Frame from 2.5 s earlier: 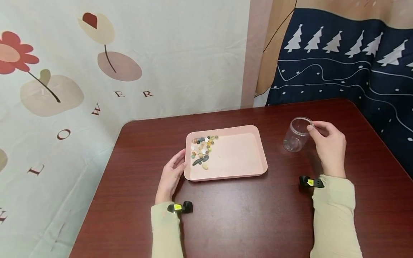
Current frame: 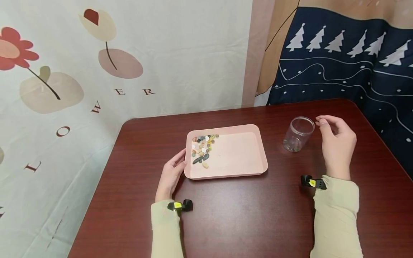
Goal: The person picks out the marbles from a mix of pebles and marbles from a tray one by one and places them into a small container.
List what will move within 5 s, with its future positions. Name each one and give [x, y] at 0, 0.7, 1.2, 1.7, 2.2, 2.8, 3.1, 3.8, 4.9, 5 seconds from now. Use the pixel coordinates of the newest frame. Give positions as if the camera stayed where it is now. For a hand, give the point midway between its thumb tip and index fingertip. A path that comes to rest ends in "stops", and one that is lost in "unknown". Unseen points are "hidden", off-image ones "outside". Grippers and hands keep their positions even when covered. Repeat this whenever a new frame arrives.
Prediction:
right hand: [317, 117] [305, 118] [290, 120] [277, 122] [264, 125] [251, 124] [242, 124] [229, 128] [217, 132] [217, 133]

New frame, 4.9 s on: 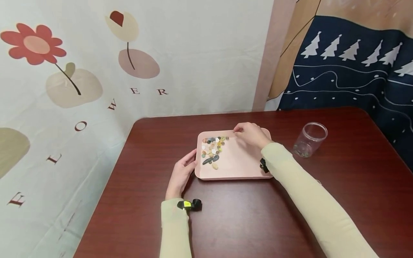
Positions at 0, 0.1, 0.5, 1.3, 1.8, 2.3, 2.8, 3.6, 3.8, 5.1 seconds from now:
dark glass marble: [227, 138] [227, 138] [227, 138] [227, 138] [228, 138] [229, 139] [229, 139] [233, 133] [234, 132] [240, 138]
right hand: [229, 133] [228, 135] [224, 137] [222, 137] [222, 139] [225, 143] [225, 140] [227, 134] [229, 133] [234, 139]

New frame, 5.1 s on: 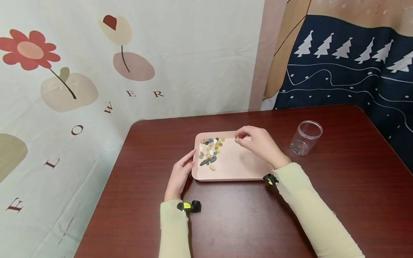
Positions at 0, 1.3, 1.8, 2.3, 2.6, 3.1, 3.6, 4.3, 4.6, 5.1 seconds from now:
dark glass marble: [236, 138] [262, 136] [291, 124] [305, 121] [313, 122] [321, 123] [318, 126] [317, 127] [317, 127] hidden
right hand: [230, 138] [257, 137] [287, 123] [302, 121] [310, 120] [317, 122] [314, 124] stops

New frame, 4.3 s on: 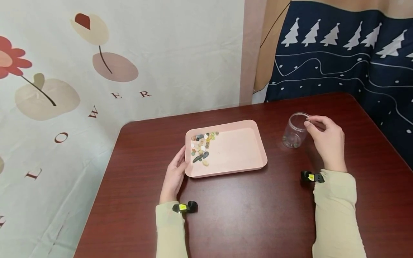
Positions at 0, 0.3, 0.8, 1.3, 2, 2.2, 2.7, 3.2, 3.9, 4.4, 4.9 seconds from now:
right hand: [303, 119] [303, 119] [303, 119] [302, 119] [305, 117] [308, 116] [310, 113] [307, 112] [295, 112] [289, 113] [268, 119]

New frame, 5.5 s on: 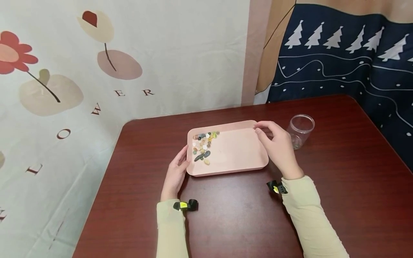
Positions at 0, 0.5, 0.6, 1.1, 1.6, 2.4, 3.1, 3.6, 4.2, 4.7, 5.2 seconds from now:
right hand: [250, 128] [234, 130] [231, 130] [222, 125] [213, 127] [213, 127] [212, 131] [211, 132] [212, 133] [214, 138] [216, 138]

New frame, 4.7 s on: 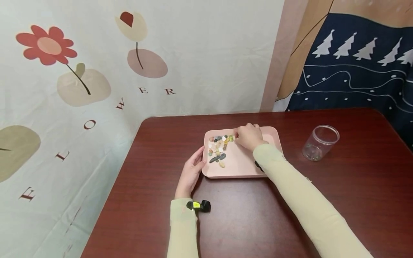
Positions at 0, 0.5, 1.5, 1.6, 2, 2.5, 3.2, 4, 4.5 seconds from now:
dark glass marble: [235, 137] [236, 137] [235, 137] [235, 136] [243, 136] [248, 135] [243, 135] [246, 135] [250, 130]
right hand: [231, 140] [234, 141] [230, 139] [230, 139] [237, 135] [244, 134] [239, 139] [241, 139] [245, 132]

